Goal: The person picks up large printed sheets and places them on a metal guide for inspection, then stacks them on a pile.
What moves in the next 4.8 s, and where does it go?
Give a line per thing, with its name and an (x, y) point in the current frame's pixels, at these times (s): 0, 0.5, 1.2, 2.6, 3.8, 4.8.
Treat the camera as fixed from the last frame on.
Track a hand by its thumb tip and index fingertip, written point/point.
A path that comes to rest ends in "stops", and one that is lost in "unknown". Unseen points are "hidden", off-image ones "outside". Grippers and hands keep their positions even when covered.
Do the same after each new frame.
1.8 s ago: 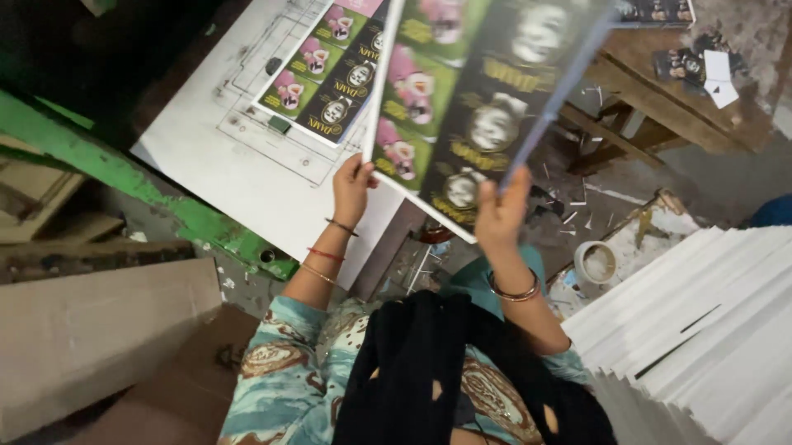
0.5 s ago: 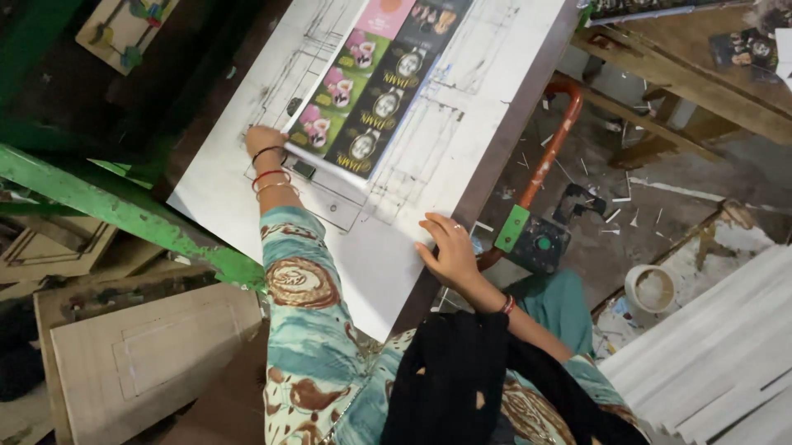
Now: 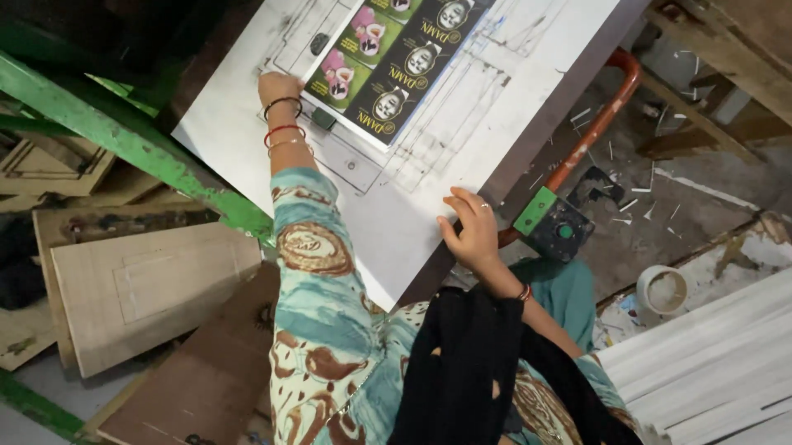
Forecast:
printed sheet with pink, green and black panels: (406, 25) outside stops
left hand: (298, 84)/(291, 85) (278, 116)/(263, 102) (366, 164)/(362, 146) (545, 318)/(556, 311) outside (782, 403)/outside
right hand: (441, 221)/(447, 201) (457, 206)/(464, 189) (552, 214)/(576, 196) outside outside outside

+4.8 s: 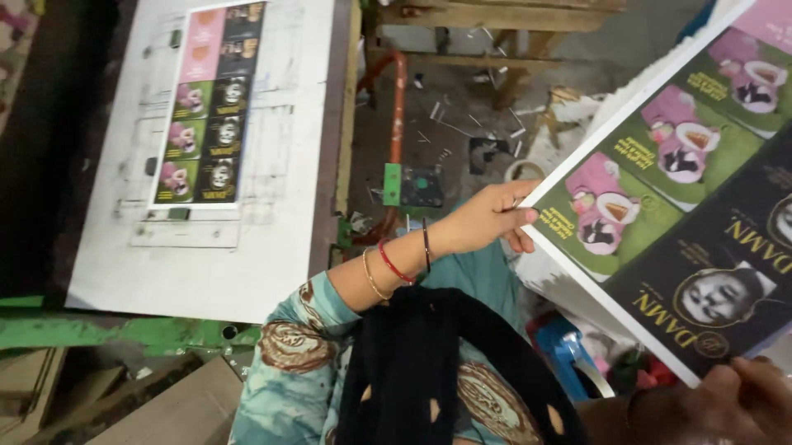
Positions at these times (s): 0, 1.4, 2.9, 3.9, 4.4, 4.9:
printed sheet with pink, green and black panels: (718, 185) (357, 117) (227, 134) (236, 85) stops
left hand: (534, 215)/(555, 188) (306, 206)/(306, 188) (180, 229)/(173, 238) (321, 257)/(311, 236) (366, 286)/(365, 270) (425, 280)/(429, 258)
right hand: (730, 372)/(734, 369) (396, 331)/(373, 333) (338, 307)/(321, 292) (427, 208)/(437, 178) (423, 195)/(427, 173) (459, 296)/(441, 266)

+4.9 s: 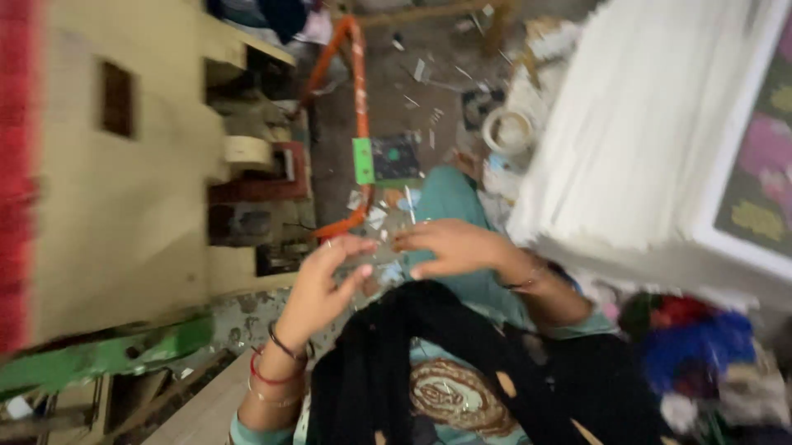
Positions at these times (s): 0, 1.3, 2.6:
stack of printed sheets: (761, 148) outside outside
left hand: (368, 268)/(370, 244) (402, 284)/(411, 252) (411, 284)/(417, 257)
right hand: (416, 274)/(397, 245) (730, 234)/(734, 212) (741, 233)/(742, 205)

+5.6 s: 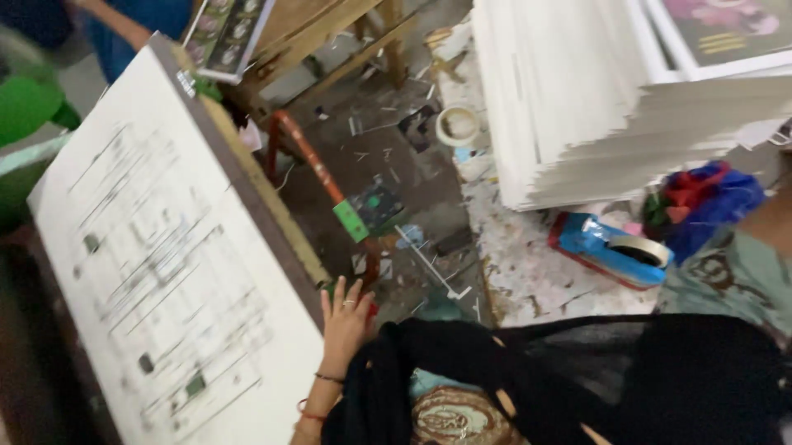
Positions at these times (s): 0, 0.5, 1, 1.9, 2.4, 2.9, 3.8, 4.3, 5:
stack of printed sheets: hidden outside outside outside (668, 8) outside (634, 12) stops
printed sheet with pink, green and black panels: hidden hidden hidden hidden hidden hidden outside outside (540, 55)
left hand: (377, 310)/(374, 291) (553, 15)/outside outside (545, 12)/outside (550, 58)/(525, 22) (575, 55)/(552, 14) (469, 171)/(473, 149) (470, 168)/(475, 144) (459, 204)/(434, 160)

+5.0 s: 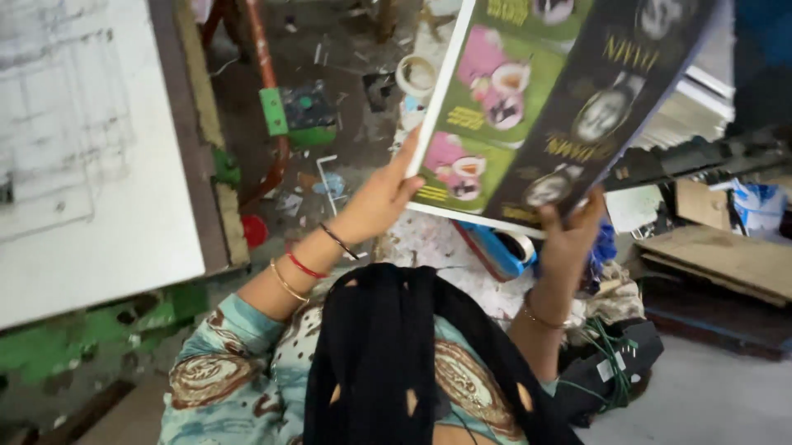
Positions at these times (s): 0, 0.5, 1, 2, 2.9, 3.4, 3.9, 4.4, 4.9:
printed sheet with pink, green and black panels: (569, 74) (503, 96) (172, 25) (79, 85) stops
printed sheet with pink, green and black panels: hidden hidden hidden hidden hidden hidden (633, 40) (625, 98) (548, 87)
left hand: (419, 185)/(416, 127) (377, 195)/(374, 185) (144, 139)/(143, 143) (40, 201)/(23, 198) (336, 294)/(343, 269) (416, 281)/(422, 260) (404, 278)/(410, 257) (516, 195)/(525, 158) (372, 212)/(373, 191)
right hand: (546, 206)/(587, 181) (491, 205)/(510, 192) (273, 131)/(284, 95) (331, 134)/(346, 102) unknown

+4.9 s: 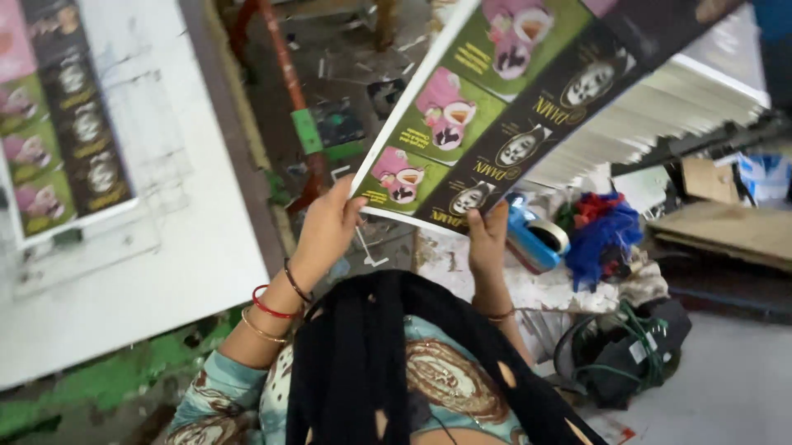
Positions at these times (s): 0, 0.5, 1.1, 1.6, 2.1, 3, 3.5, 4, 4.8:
printed sheet with pink, green and black panels: (538, 68) (206, 70) outside outside (58, 159) stops
printed sheet with pink, green and black panels: (733, 35) (733, 35) (733, 35) (733, 35) (733, 35) (733, 35) (629, 57) (622, 60) (545, 105)
left hand: (364, 203)/(364, 181) (181, 251)/(176, 235) (19, 199)/(9, 182) (4, 206)/outside (8, 217)/outside (117, 313)/(95, 302) (271, 259)/(264, 253) (299, 251)/(296, 236) (462, 141)/(489, 127)
right hand: (473, 213)/(491, 188) (296, 218)/(305, 186) (115, 178)/(121, 133) (186, 146)/(188, 142) (298, 154)/(309, 119) (504, 98)/(497, 67) (585, 63)/(606, 57) (652, 30)/(656, 45) (470, 156)/(502, 121)

